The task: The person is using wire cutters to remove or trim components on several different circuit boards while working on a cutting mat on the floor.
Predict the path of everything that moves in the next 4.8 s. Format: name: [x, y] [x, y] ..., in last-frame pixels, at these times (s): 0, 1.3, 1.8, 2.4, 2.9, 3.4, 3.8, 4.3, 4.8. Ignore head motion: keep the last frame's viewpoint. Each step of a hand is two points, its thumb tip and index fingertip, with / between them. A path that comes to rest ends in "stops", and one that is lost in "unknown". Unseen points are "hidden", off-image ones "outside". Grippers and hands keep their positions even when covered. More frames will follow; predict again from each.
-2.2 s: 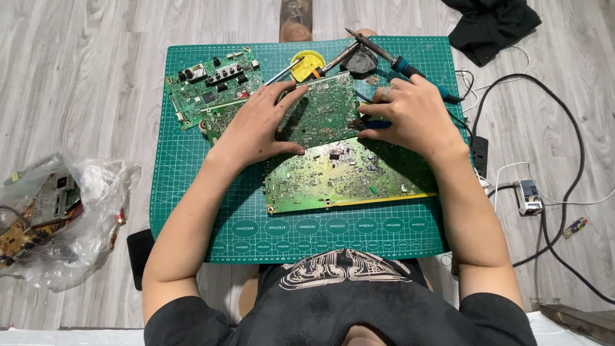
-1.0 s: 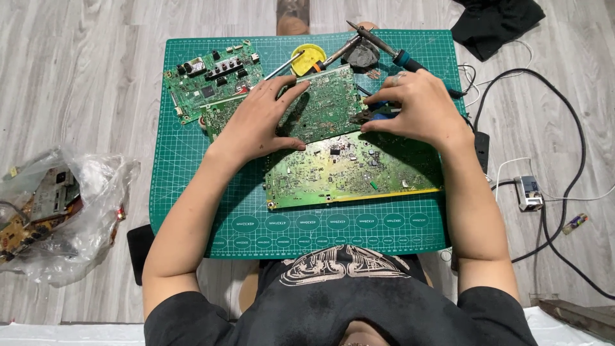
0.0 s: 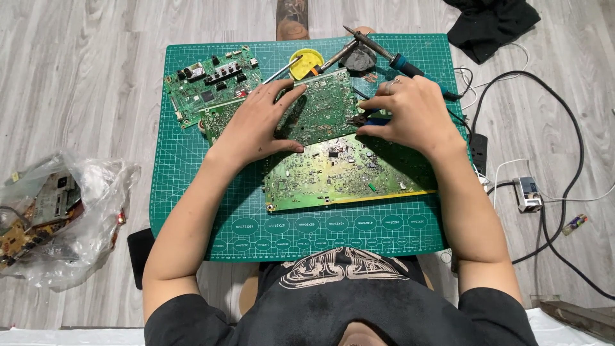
long orange and green circuit board: [282, 115] [280, 116] [279, 116] [279, 116] [284, 116] [287, 83] [282, 105] [289, 127] [304, 144]
blue-handled wire cutters: [370, 119] [381, 89] [373, 89] [380, 87] [417, 67] [434, 55] [400, 75] [386, 80] [374, 94]
left hand: [302, 152]/[304, 85] [300, 152]/[312, 75] [298, 153]/[311, 76] [297, 152]/[308, 72] [297, 152]/[312, 80] [280, 134]/[250, 27] [203, 75]/[274, 35] [255, 93]/[329, 93] [279, 110]/[334, 98]
right hand: [362, 127]/[366, 109] [372, 91]/[373, 63] [370, 86]/[372, 59] [369, 85]/[378, 59] [396, 58]/[401, 41] [419, 41]/[423, 24] [381, 75]/[395, 46] [373, 79]/[383, 54] [360, 94]/[370, 78]

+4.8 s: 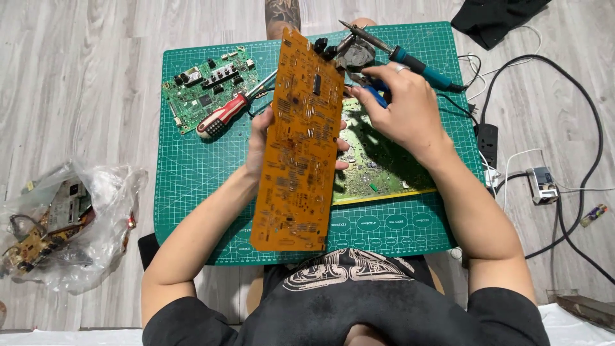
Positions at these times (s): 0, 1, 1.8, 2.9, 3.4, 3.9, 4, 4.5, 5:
long orange and green circuit board: [301, 142] [333, 154] [291, 133] [326, 152] [328, 154] [330, 154] [330, 154] [338, 159] [330, 155]
blue-handled wire cutters: [371, 87] [352, 93] [360, 83] [363, 89] [361, 90] [358, 92] stops
left hand: [272, 110]/[330, 94] [324, 161]/[351, 130] [270, 120]/[333, 102] [316, 173]/[341, 113] [321, 172]/[339, 109] [325, 168]/[340, 109] [326, 168]/[341, 108] [337, 173]/[342, 111] [331, 164]/[335, 106]
right hand: [356, 89]/[367, 72] [356, 96]/[341, 82] [366, 87]/[353, 75] [354, 94]/[350, 73] [355, 93]/[350, 76] [355, 100]/[349, 82] [355, 98]/[349, 80] [351, 98]/[345, 84] [352, 99]/[358, 77]

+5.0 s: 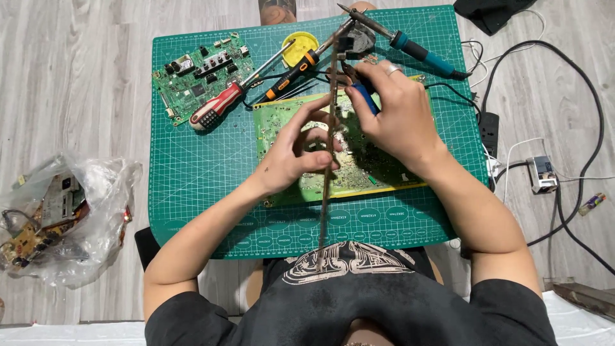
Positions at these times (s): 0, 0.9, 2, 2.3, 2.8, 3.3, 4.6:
long orange and green circuit board: [330, 149] [319, 150] [336, 151] [337, 150] [326, 148] [329, 151] [315, 145]
blue-handled wire cutters: [357, 86] [356, 84] [350, 91] [346, 88] [349, 85] [351, 86] [358, 72]
left hand: [331, 159]/[334, 97] [299, 131]/[340, 113] [326, 155]/[344, 117] [328, 154]/[343, 115] [312, 146]/[342, 120] [319, 156]/[345, 116] [294, 144]/[342, 110]
right hand: [352, 89]/[358, 67] [354, 83]/[357, 60] [342, 94]/[350, 70] [343, 89]/[353, 62] [343, 88]/[346, 68] [352, 103]/[355, 44] [356, 77]/[351, 101]

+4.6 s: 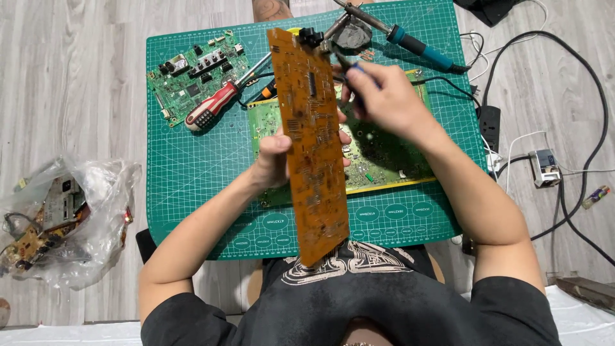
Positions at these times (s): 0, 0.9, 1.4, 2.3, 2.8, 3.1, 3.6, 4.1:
long orange and green circuit board: [310, 144] [322, 148] [331, 150] [331, 150] [333, 149] [327, 144] [308, 139] [290, 134]
blue-handled wire cutters: [353, 69] [347, 78] [343, 79] [341, 80] [352, 79] [348, 69] [352, 79] [358, 73]
left hand: [289, 144]/[337, 108] [312, 160]/[337, 114] [325, 158]/[337, 115] [326, 161]/[340, 117] [328, 158]/[342, 117] [316, 151]/[341, 114] [285, 142]/[337, 105] [257, 130]/[324, 81]
right hand: [351, 74]/[347, 98] [342, 79]/[351, 35] [338, 83]/[350, 42] [337, 85]/[350, 47] [345, 81]/[342, 59] [349, 72]/[341, 90] [357, 62]/[333, 71] [367, 55]/[338, 65]

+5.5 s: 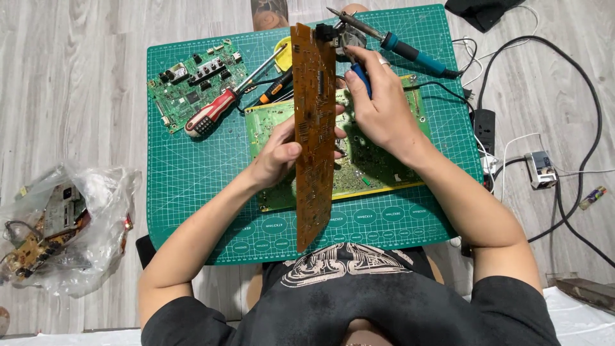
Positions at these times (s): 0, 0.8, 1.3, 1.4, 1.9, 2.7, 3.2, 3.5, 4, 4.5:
long orange and green circuit board: [315, 136] [295, 132] [280, 136] [279, 137] [266, 133] [299, 136] [300, 135] [300, 131] [307, 136] [302, 140]
blue-handled wire cutters: [357, 70] [349, 72] [352, 71] [352, 71] [357, 72] [351, 67] [352, 68] [352, 67] [351, 75] [346, 77]
left hand: [303, 151]/[336, 107] [260, 128]/[323, 96] [248, 116]/[317, 84] [247, 114]/[314, 83] [241, 105]/[307, 81] [267, 145]/[326, 97] [273, 141]/[325, 95] [274, 134]/[327, 95] [286, 147]/[331, 101] [283, 149]/[327, 101]
right hand: [351, 76]/[346, 49] [355, 61]/[337, 68] [359, 56]/[335, 55] [360, 57]/[332, 54] [362, 58]/[336, 61] [354, 72]/[343, 57] [354, 73]/[342, 58] [356, 73]/[342, 58] [356, 72]/[342, 63] [353, 76]/[338, 66]

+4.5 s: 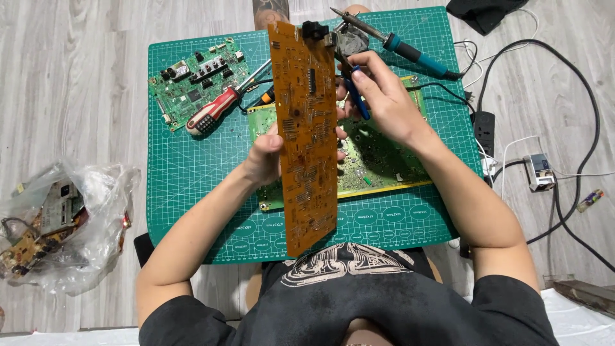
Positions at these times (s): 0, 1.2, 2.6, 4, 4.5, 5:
long orange and green circuit board: [306, 138] [315, 142] [315, 141] [236, 121] [238, 121] [252, 115]
blue-handled wire cutters: [351, 76] [346, 75] [346, 74] [334, 88] [347, 83] [390, 48]
left hand: [286, 148]/[331, 100] [299, 149]/[336, 116] [299, 144]/[335, 115] [224, 78]/[277, 90] [222, 73]/[295, 80] [224, 87]/[284, 64]
right hand: [358, 75]/[342, 65] [351, 76]/[339, 74] [346, 81]/[333, 80] [335, 92]/[335, 64] [342, 87]/[342, 61] [362, 73]/[371, 35]

